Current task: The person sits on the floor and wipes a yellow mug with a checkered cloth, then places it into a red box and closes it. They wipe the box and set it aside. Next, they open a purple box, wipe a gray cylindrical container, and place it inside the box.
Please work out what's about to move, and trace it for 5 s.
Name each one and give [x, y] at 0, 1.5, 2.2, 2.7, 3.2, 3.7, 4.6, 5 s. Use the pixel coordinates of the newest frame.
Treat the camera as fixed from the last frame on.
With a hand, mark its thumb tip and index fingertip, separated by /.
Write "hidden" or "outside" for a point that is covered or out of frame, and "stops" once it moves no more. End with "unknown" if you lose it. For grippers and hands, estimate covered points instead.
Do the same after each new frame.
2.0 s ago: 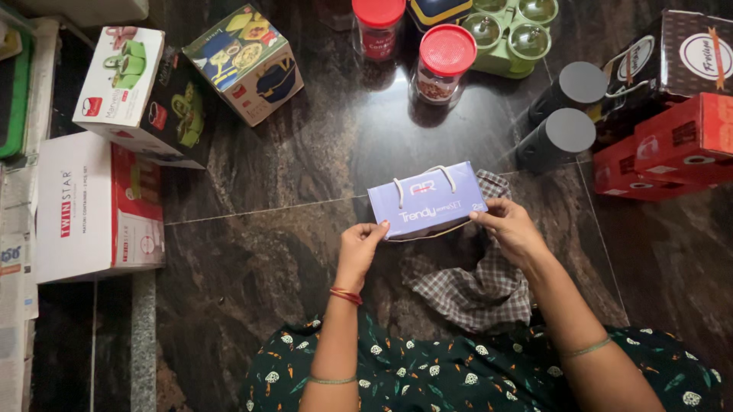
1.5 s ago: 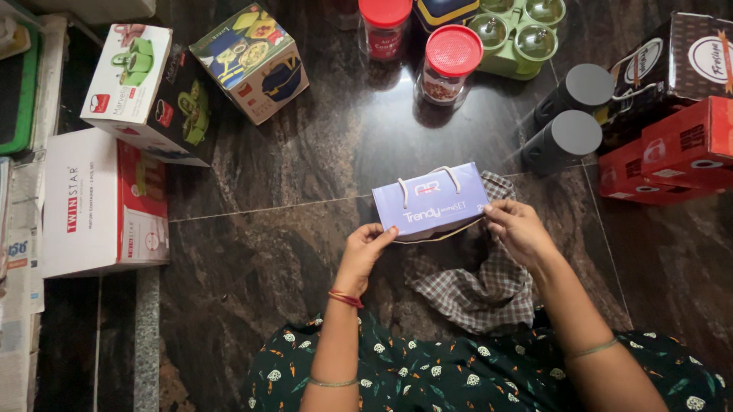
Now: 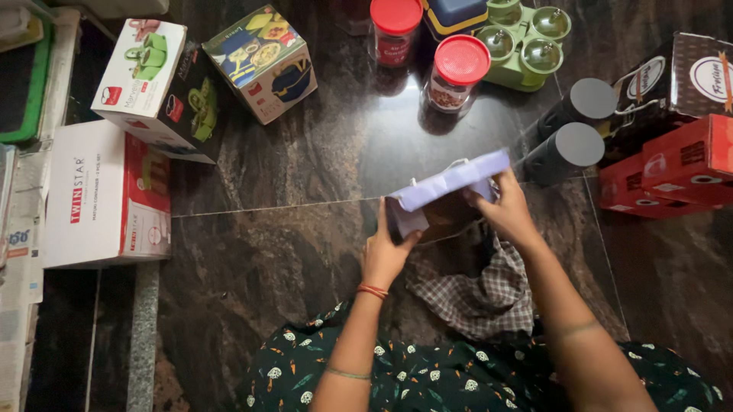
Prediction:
purple cardboard box with yellow interior: [447, 203] [433, 187] [434, 181] [431, 180] [432, 179] [435, 182] stops
left hand: [419, 234]/[378, 196] [394, 212]/[382, 197] [431, 221]/[409, 189] [431, 220]/[412, 193] [432, 220]/[413, 194] [437, 223]/[407, 189] [433, 230]/[397, 184] [420, 231]/[419, 199]
right hand: [468, 194]/[481, 163] [491, 191]/[483, 177] [427, 217]/[423, 191] [428, 223]/[430, 212] [425, 224]/[424, 211] [437, 219]/[427, 190] [454, 216]/[444, 210] [448, 215]/[445, 214]

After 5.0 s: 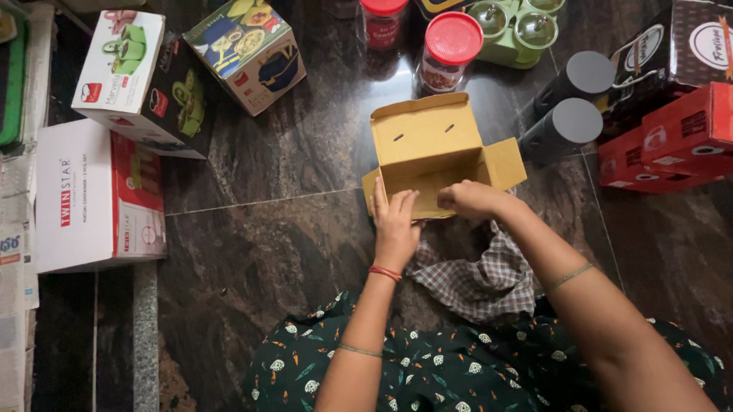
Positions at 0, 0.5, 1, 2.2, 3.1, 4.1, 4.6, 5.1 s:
purple cardboard box with yellow interior: [433, 167] [437, 170] [440, 174] [444, 173] [451, 173] stops
gray cylindrical container: [562, 130] [562, 130] [562, 130] [562, 130] [562, 130] [533, 192] [504, 196] [485, 184]
checkered cloth: [483, 283] [483, 283] [483, 283] [483, 283] [483, 283] [483, 283] [455, 278] [531, 191]
left hand: [418, 223]/[415, 191] [414, 225]/[418, 209] [416, 224]/[418, 215] [441, 228]/[418, 200] [479, 207]/[495, 181] [551, 226]/[497, 153] [528, 215]/[455, 161] [496, 187]/[443, 156]
right hand: [447, 205]/[444, 205] [431, 214]/[442, 205] [426, 215]/[444, 211] [454, 192]/[455, 179] [521, 140]/[569, 110] [583, 190]/[571, 158] [478, 231]/[473, 211] [536, 207]/[539, 183]

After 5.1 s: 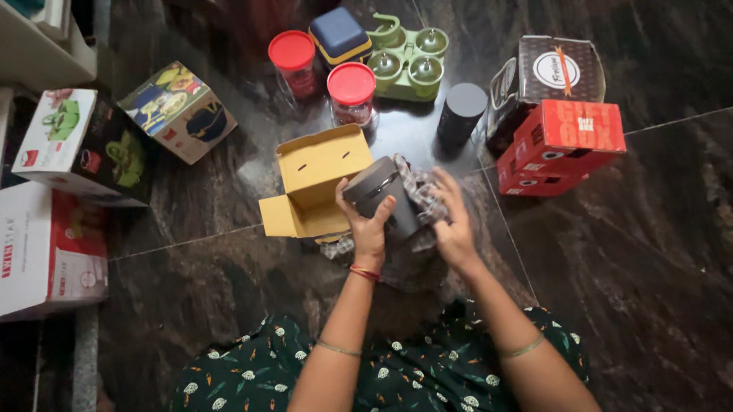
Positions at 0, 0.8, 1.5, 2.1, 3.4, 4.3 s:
gray cylindrical container: [384, 199] [396, 194] [373, 187] [352, 191] [368, 196] [397, 238]
checkered cloth: [420, 200] [430, 208] [417, 211] [404, 214] [420, 214] [392, 203]
left hand: [392, 200]/[347, 179] [420, 205]/[365, 176] [390, 195]/[337, 182] [360, 194]/[312, 191] [382, 198]/[328, 184] [417, 245]/[392, 207]
right hand: [430, 214]/[426, 192] [425, 226]/[432, 191] [418, 224]/[411, 202] [402, 232]/[392, 209] [425, 211]/[429, 191] [412, 227]/[400, 202]

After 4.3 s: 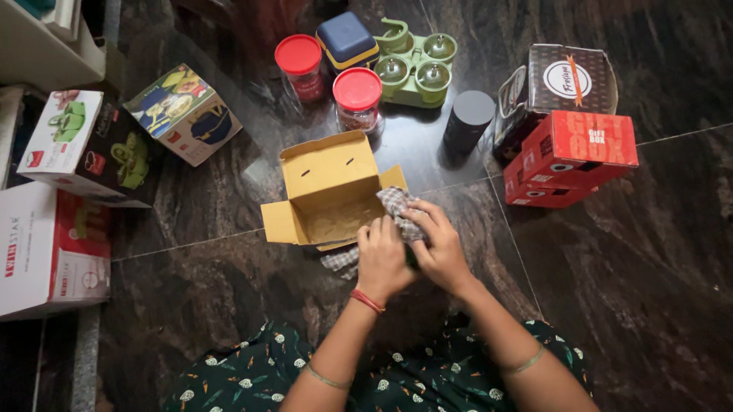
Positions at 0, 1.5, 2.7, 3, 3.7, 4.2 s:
gray cylindrical container: [403, 250] [421, 233] [404, 213] [391, 193] [376, 201] [356, 195]
checkered cloth: [401, 214] [440, 208] [443, 204] [423, 215] [412, 230] [406, 226]
left hand: [424, 257]/[400, 218] [435, 260]/[401, 208] [417, 227]/[380, 194] [413, 202]/[362, 179] [404, 217]/[340, 190] [381, 202]/[325, 188]
right hand: [419, 239]/[408, 214] [450, 209]/[442, 197] [440, 223]/[440, 205] [425, 233]/[430, 207] [417, 245]/[414, 219] [415, 242]/[405, 217]

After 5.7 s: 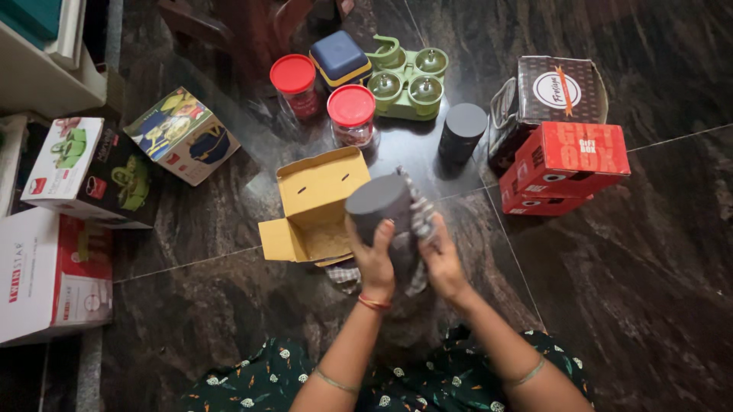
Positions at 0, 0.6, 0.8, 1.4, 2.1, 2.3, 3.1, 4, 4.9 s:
gray cylindrical container: [383, 214] [399, 224] [392, 215] [386, 225] [382, 228] [387, 227] [387, 231] [390, 226] [423, 243]
checkered cloth: [420, 223] [437, 229] [431, 227] [434, 228] [428, 235] [433, 234] [433, 234] [433, 234] [424, 189]
left hand: [388, 221]/[358, 201] [378, 222]/[363, 199] [391, 217]/[357, 193] [385, 231]/[372, 202] [377, 230]/[366, 207] [384, 232]/[371, 205] [387, 236]/[373, 206] [387, 230]/[375, 205] [430, 261]/[391, 207]
right hand: [421, 236]/[420, 210] [438, 223]/[432, 207] [430, 229]/[428, 204] [434, 225]/[425, 210] [438, 234]/[421, 221] [438, 232]/[422, 217] [434, 232]/[419, 217] [445, 236]/[426, 220] [461, 216]/[442, 212]

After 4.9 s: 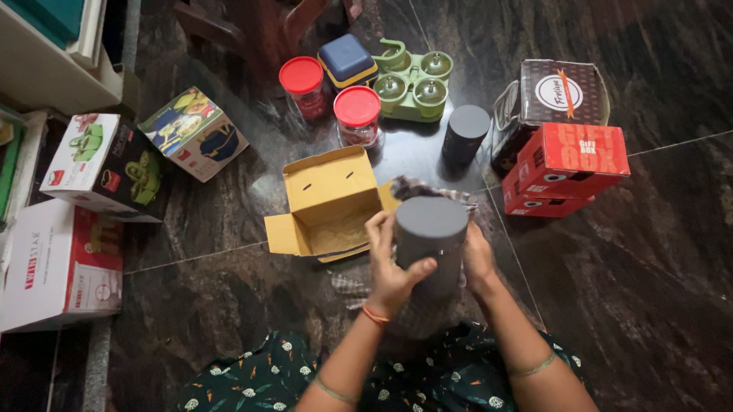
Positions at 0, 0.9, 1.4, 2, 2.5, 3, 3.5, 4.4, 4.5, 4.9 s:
gray cylindrical container: [431, 243] [386, 221] [384, 209] [427, 221] [410, 231] [391, 225] [393, 228] [402, 233] [402, 232] [399, 215]
checkered cloth: [433, 191] [426, 224] [418, 214] [463, 218] [448, 209] [442, 216] [443, 222] [448, 221] stops
left hand: [437, 261]/[400, 207] [406, 230]/[372, 207] [415, 227]/[372, 200] [440, 241]/[386, 194] [408, 240]/[400, 210] [393, 237]/[376, 211] [403, 246]/[378, 215] [410, 246]/[390, 216] [407, 246]/[389, 217] [426, 241]/[375, 203]
right hand: [469, 219]/[450, 214] [429, 228]/[419, 213] [426, 236]/[425, 211] [463, 220]/[447, 213] [456, 222]/[434, 216] [450, 220]/[434, 212] [449, 225]/[430, 214] [454, 224]/[438, 214] [453, 224]/[435, 214] [463, 219]/[452, 209]

